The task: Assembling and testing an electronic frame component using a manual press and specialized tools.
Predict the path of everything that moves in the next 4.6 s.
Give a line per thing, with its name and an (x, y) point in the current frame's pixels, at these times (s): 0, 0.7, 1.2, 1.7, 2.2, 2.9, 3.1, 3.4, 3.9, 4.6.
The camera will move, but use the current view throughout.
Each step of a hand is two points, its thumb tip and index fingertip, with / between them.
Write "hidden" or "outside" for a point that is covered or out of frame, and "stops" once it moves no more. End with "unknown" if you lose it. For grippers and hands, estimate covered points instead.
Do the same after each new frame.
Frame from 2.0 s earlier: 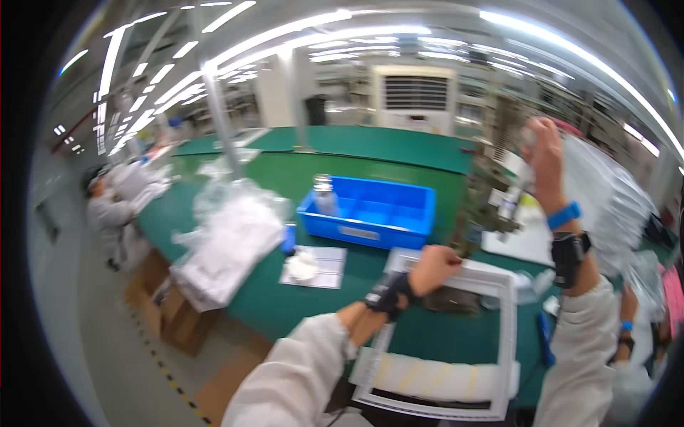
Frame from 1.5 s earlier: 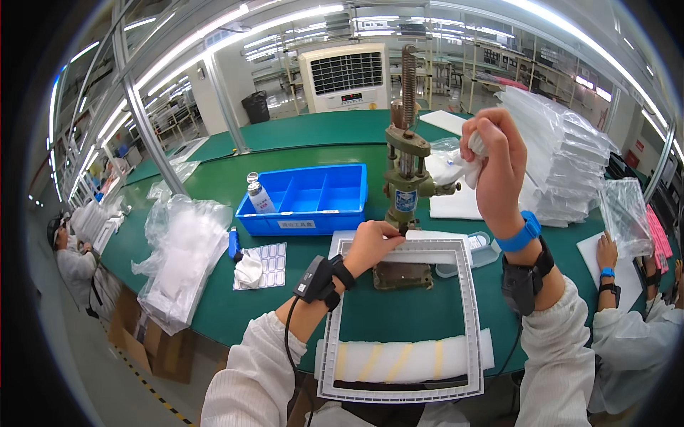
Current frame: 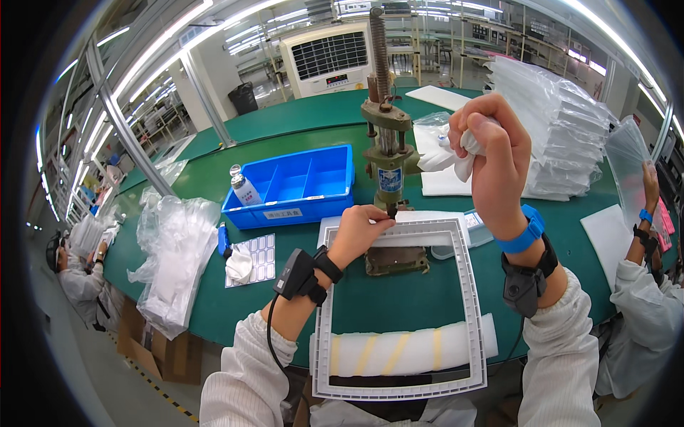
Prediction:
white rectangular plastic frame: (399, 307) (401, 311) (401, 310) (403, 310) (399, 302) (405, 293) stops
press lever with cloth-wrapped handle: (447, 158) (455, 195) (455, 193) (468, 197) (467, 178) (472, 203) (468, 199) (469, 203) (470, 203) (468, 210)
left hand: (393, 223)/(386, 218) (393, 224)/(387, 218) (394, 223)/(386, 218) (405, 223)/(399, 216) (401, 222)/(396, 214) (406, 222)/(402, 214) stops
right hand: (474, 120)/(463, 125) (462, 266)/(462, 260) (462, 269)/(462, 263) (473, 272)/(474, 264) (483, 226)/(486, 232) (463, 280)/(468, 271) (477, 283)/(472, 275) (462, 284)/(467, 276) (462, 281)/(469, 274) (457, 280)/(465, 275)

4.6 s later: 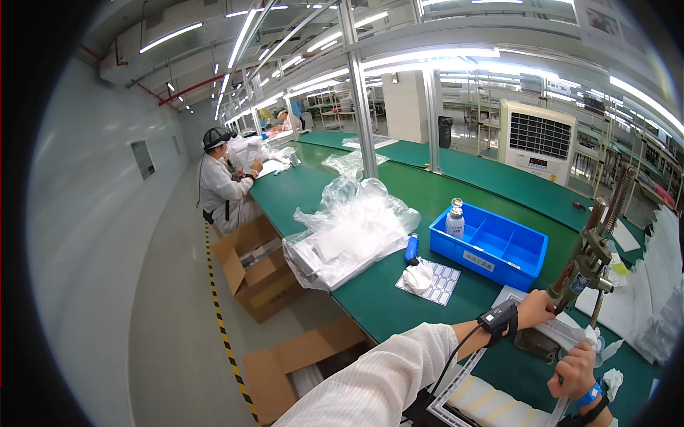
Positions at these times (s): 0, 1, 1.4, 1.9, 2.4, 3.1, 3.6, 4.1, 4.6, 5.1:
white rectangular plastic frame: (515, 371) (508, 374) (509, 376) (514, 378) (523, 384) (521, 366) (513, 368) stops
press lever with cloth-wrapped handle: (592, 331) (592, 317) (607, 229) (607, 229) (607, 229) (607, 229) (607, 229) (605, 231) (608, 228) (623, 252)
left hand: (551, 317)/(551, 311) (545, 313)/(542, 306) (542, 311)/(539, 304) (545, 303)/(540, 300) (488, 286)/(488, 292) (424, 348)/(424, 350) (458, 332)/(459, 331) (546, 313)/(543, 307) stops
right hand: (561, 377)/(569, 375) (577, 361)/(582, 362) (632, 297)/(632, 286) (543, 421)/outside (575, 402)/(577, 403) (562, 329)/(567, 329) (577, 321)/(579, 321) (617, 197)/(615, 199) (612, 183)/(606, 186) (637, 206)/(628, 207)

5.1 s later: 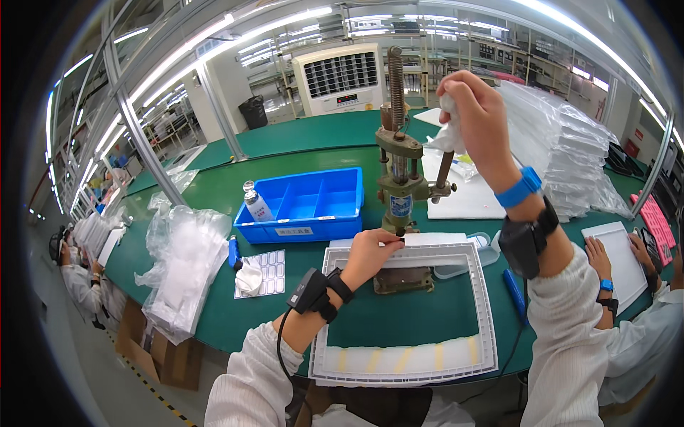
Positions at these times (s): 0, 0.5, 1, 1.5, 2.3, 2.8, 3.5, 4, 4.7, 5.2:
press lever with cloth-wrapped handle: (449, 144) (460, 163) (459, 188) (456, 197) (460, 191) (456, 204) (457, 229) (454, 238) stops
right hand: (451, 85)/(438, 93) (469, 122)/(449, 133) (480, 175)/(465, 182) (481, 206)/(468, 210) (477, 173)/(464, 181) (482, 218)/(472, 222) (465, 303)/(467, 305) (449, 306)/(458, 305) (445, 306)/(454, 305) (443, 304)/(453, 304)

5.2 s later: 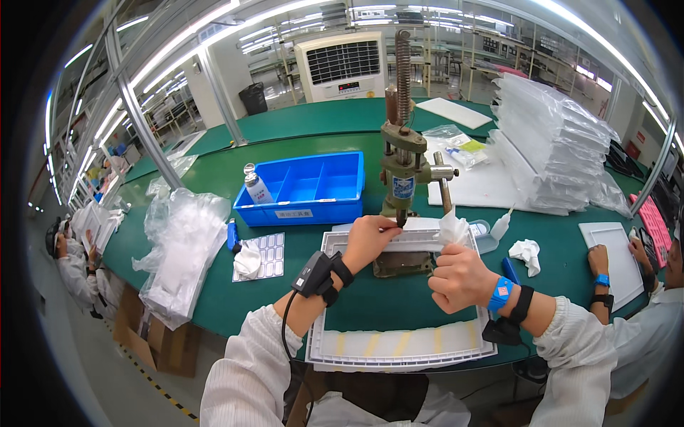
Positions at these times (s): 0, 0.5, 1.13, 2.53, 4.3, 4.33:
white rectangular plastic frame: (401, 298) (404, 297) (403, 297) (438, 277) (407, 290) (410, 289)
press lever with cloth-wrapped handle: (451, 221) (451, 222) (456, 214) (426, 122) stops
left hand: (400, 231)/(394, 227) (400, 230)/(396, 224) (400, 229)/(396, 224) (356, 215)/(359, 215) (304, 241)/(306, 233) (305, 239)/(308, 233)
right hand: (442, 287)/(452, 287) (440, 288)/(450, 288) (453, 286)/(464, 285) (516, 203)/(508, 196) (489, 231)/(498, 225) (490, 232)/(498, 227)

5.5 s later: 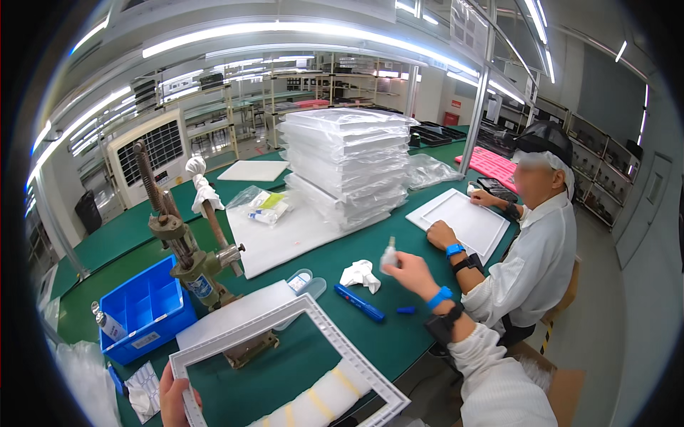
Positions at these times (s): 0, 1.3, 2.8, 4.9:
white rectangular plastic frame: (283, 374) (413, 272) (458, 221) (458, 221)
small white squeeze bottle: (389, 258) (426, 262) stops
foam pad with yellow tape stripes: (315, 400) (315, 400) (286, 403) (287, 391)
left hand: (182, 378)/(175, 354) (324, 258)/(321, 251) outside/(256, 401) unknown
right hand: (385, 267)/(392, 262) (419, 280)/(435, 259) (357, 346)/(350, 342) (304, 339)/(303, 339)

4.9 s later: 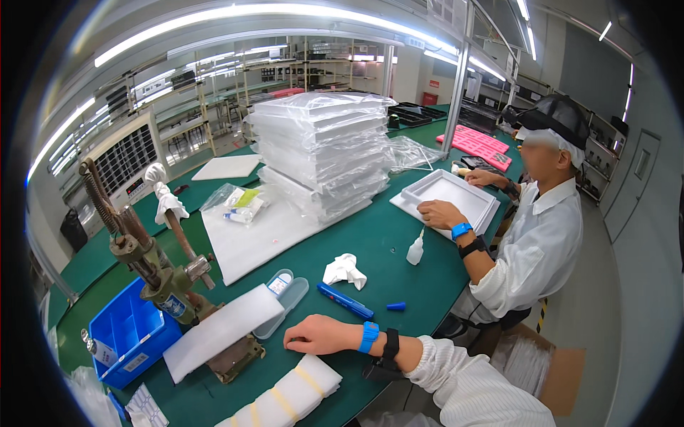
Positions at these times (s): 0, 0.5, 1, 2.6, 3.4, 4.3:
small white foam sheet: hidden hidden outside hidden (91, 369) (91, 369)
right hand: (292, 346)/(292, 346) (290, 347)/(288, 347) (296, 339)/(293, 338) (288, 351)/(285, 351) (308, 316)/(307, 318) (321, 292)/(323, 295)

